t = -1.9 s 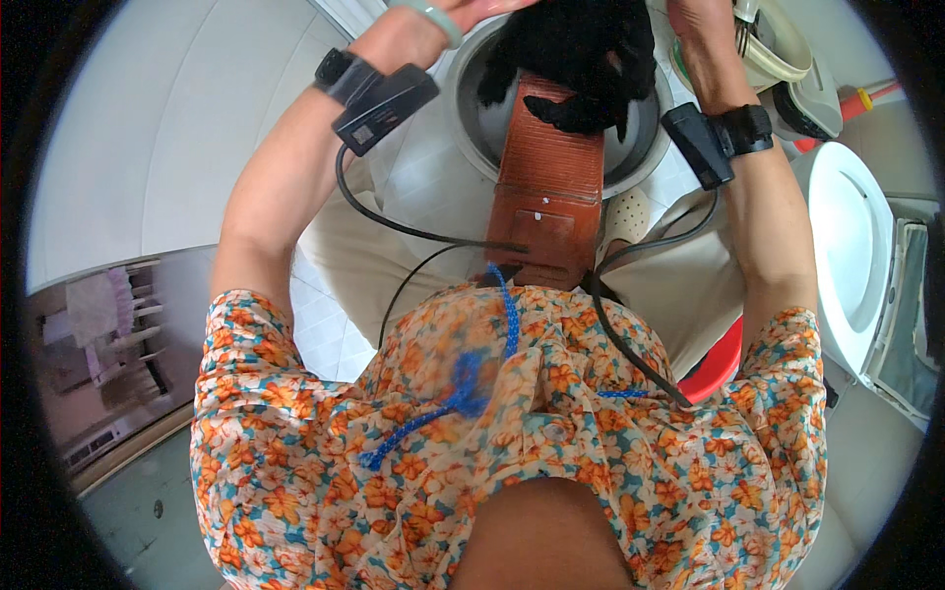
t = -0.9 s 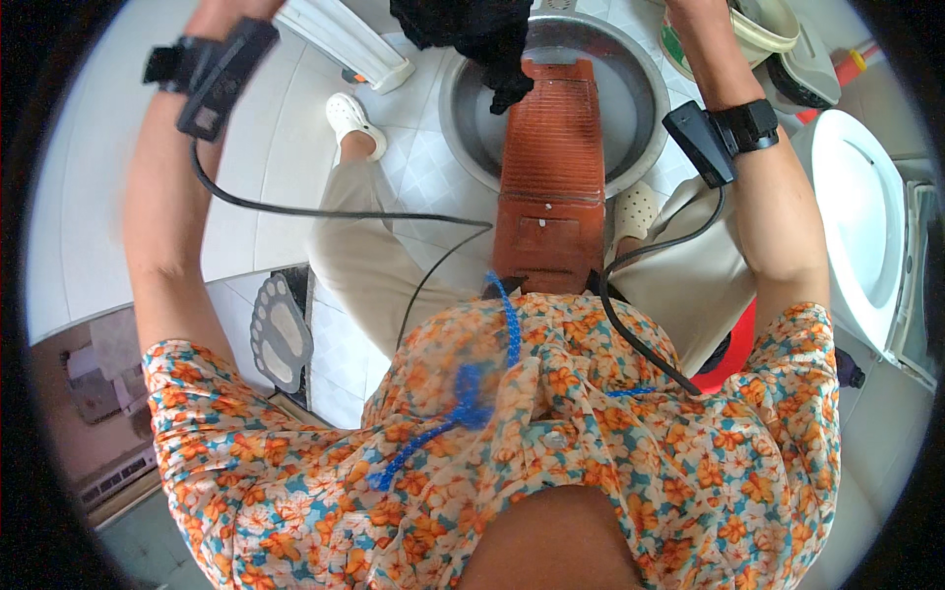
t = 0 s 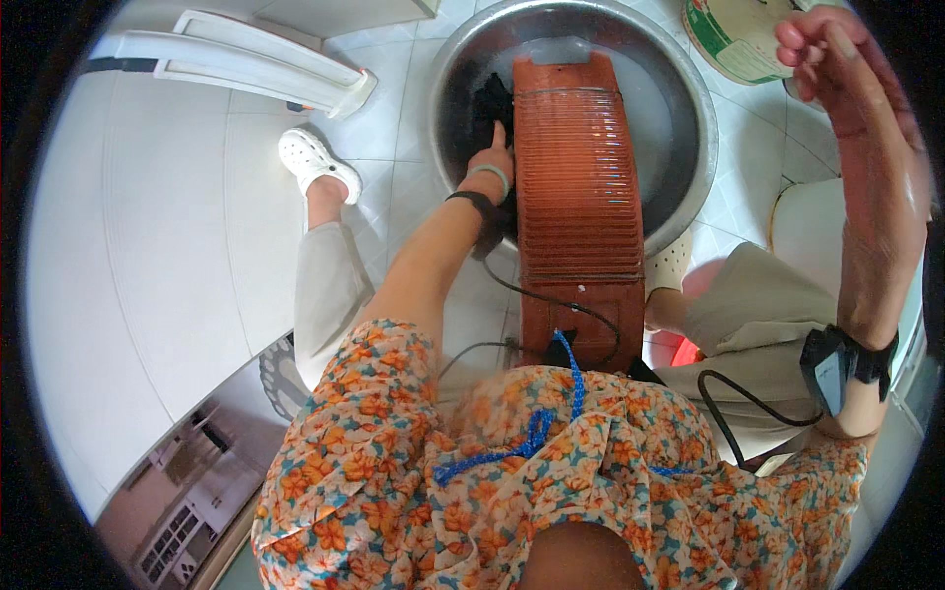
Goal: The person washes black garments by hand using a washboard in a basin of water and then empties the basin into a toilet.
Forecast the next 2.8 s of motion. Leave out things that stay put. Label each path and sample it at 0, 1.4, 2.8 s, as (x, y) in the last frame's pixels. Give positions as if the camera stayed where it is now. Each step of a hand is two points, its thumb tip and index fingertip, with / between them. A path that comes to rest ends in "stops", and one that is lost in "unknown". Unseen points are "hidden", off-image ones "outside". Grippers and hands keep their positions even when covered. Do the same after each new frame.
black garment: (492, 115) (498, 93) (497, 116)
left hand: (506, 163)/(506, 126) (437, 15)/(449, 0) (516, 133)/(507, 118)
right hand: (806, 21)/(784, 34) (837, 68)/(809, 57) (873, 121)/(854, 124)

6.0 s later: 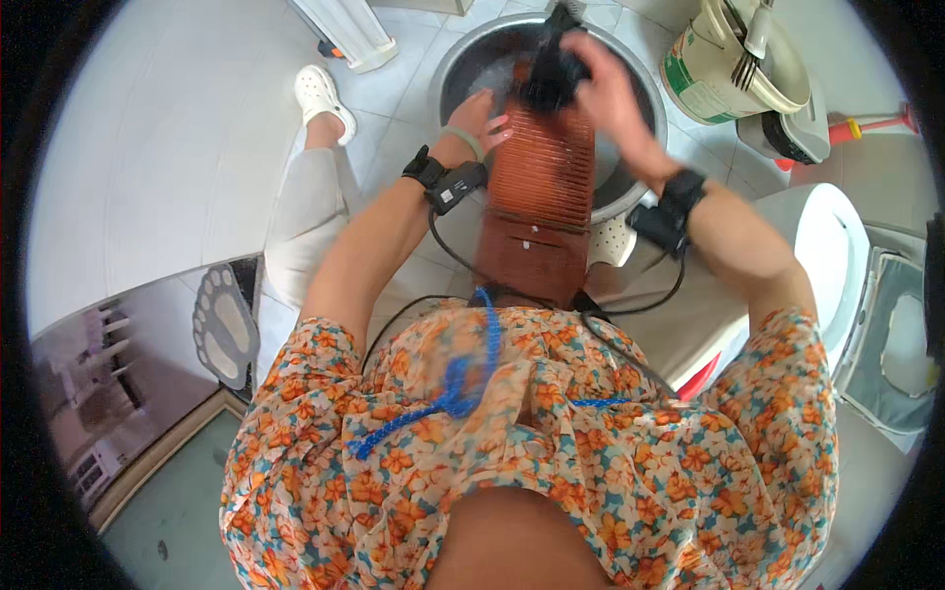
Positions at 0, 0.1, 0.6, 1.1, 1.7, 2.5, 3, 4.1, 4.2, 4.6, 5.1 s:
black garment: (552, 68) (545, 114) (553, 123) (524, 161) (554, 135) (534, 152) (544, 154) (555, 142) (545, 153) (558, 122) (556, 122)
left hand: (494, 91)/(495, 92) (493, 99)/(491, 97) (559, 171)/(553, 138) (501, 152)/(491, 131) (544, 90)/(531, 89) (532, 154)/(524, 134) (532, 120)/(527, 125) (544, 102)/(537, 105) (538, 142)/(528, 134) (540, 78)/(534, 80) (540, 82)/(537, 77)
right hand: (580, 82)/(561, 51) (565, 152)/(533, 128) (539, 103)/(565, 76) (562, 161)/(538, 124) (565, 90)/(572, 88) (545, 154)/(551, 146) (548, 129)/(554, 126) (551, 102)/(558, 104) (547, 141)/(552, 137) (560, 84)/(568, 86) (555, 76)/(562, 74)

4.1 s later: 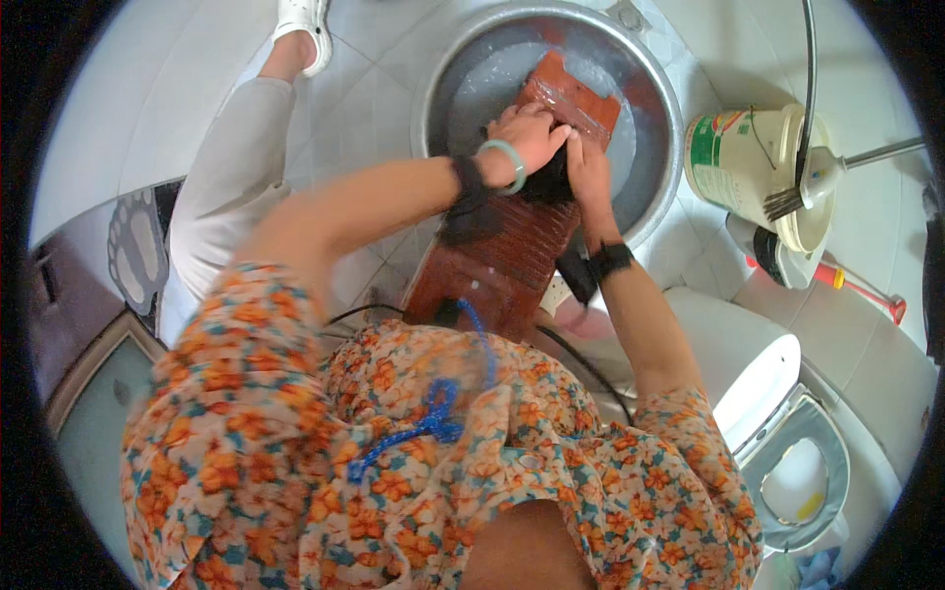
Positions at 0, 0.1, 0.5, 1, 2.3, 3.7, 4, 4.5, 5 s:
black garment: (548, 177) (539, 192) (558, 155) (556, 152) (544, 175) (535, 210) (554, 165) (530, 217) (535, 216)
left hand: (562, 137)/(548, 128) (540, 181)/(530, 163) (569, 106)/(558, 101) (565, 108)/(562, 97) (556, 128)/(547, 119) (542, 180)/(541, 172) (572, 114)/(566, 97) (536, 208)/(534, 192) (544, 190)/(540, 183)
right hand: (567, 137)/(568, 136) (547, 182)/(552, 175) (581, 117)/(585, 120) (581, 108)/(587, 105) (566, 137)/(572, 136) (551, 186)/(557, 186) (579, 122)/(585, 125) (552, 213)/(553, 203) (558, 189)/(552, 188)

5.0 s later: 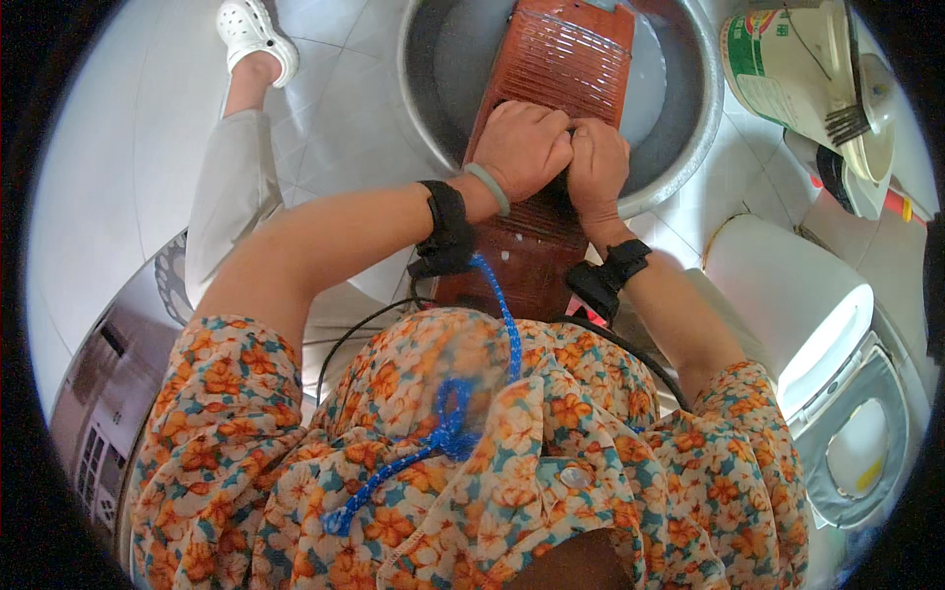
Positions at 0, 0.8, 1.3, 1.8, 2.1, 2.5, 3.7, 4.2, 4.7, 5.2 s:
black garment: (561, 165) (607, 135) (715, 213) (869, 440) (811, 417) hidden hidden hidden hidden hidden
reddish-brown washboard: (539, 165) (539, 165) (539, 165) (539, 165) (539, 165) (659, 182) (892, 308) (890, 304) (900, 297) (895, 316)
left hand: (565, 133)/(560, 126) (620, 95)/(605, 77) (606, 112)/(587, 77) (567, 87)/(541, 48) (582, 134)/(565, 118) (637, 244)/(618, 230) (663, 116)/(667, 125) (665, 220)/(663, 197) (650, 173)/(642, 169) (833, 239)/(799, 212)
right hand: (581, 129)/(574, 128) (638, 90)/(624, 90) (729, 215)/(730, 192) (869, 461)/(887, 424) (799, 431)/(808, 427) (793, 409)/(801, 404) unknown

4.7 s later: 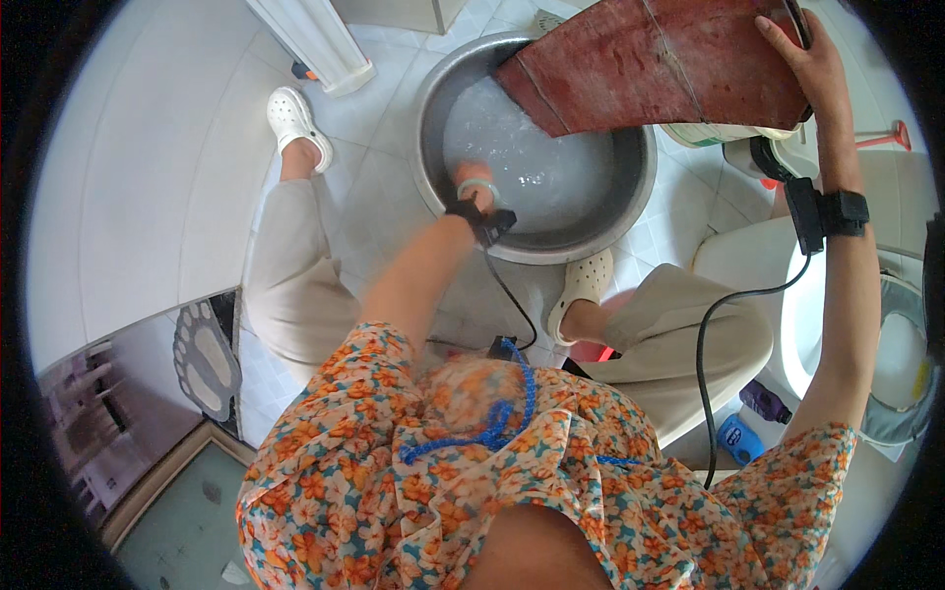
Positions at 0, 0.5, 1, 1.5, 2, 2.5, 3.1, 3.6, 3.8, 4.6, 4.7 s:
reddish-brown washboard: (657, 66) (625, 74) (544, 52) outside outside outside outside stops
large metal basin: (533, 147) (533, 147) (533, 147) (533, 147) (533, 147) (533, 147) (533, 147) (533, 147) (468, 90) (459, 109) (457, 116)
left hand: (509, 179)/(504, 180) (565, 94)/(575, 114) (498, 45)/(558, 47) outside outside (404, 85)/(409, 85) (361, 132)/(359, 139) (347, 112)/(345, 111) (352, 94)/(353, 103) (365, 89)/(341, 101) (358, 94)/(336, 109)
right hand: (779, 57)/(804, 50) (727, 46)/(749, 37) outside unknown

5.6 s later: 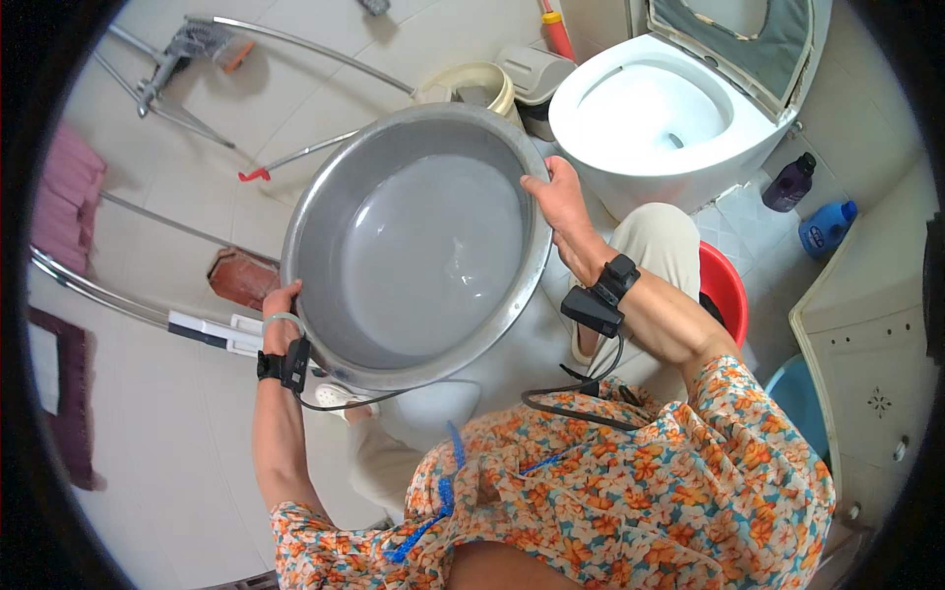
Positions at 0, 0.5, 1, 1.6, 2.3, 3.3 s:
large metal basin: (418, 246) (485, 152) (492, 106) (476, 89) (482, 72) (514, 36)
left hand: (292, 282)/(298, 286) (293, 158)/(299, 168) (302, 83)/(299, 96) (289, 67)/(293, 78) (298, 29)/(300, 39) outside
right hand: (521, 180)/(525, 173) (599, 120)/(600, 115) (630, 109)/(634, 113) (622, 100)/(622, 104) (624, 101)/(619, 102) (607, 123)/(601, 124)

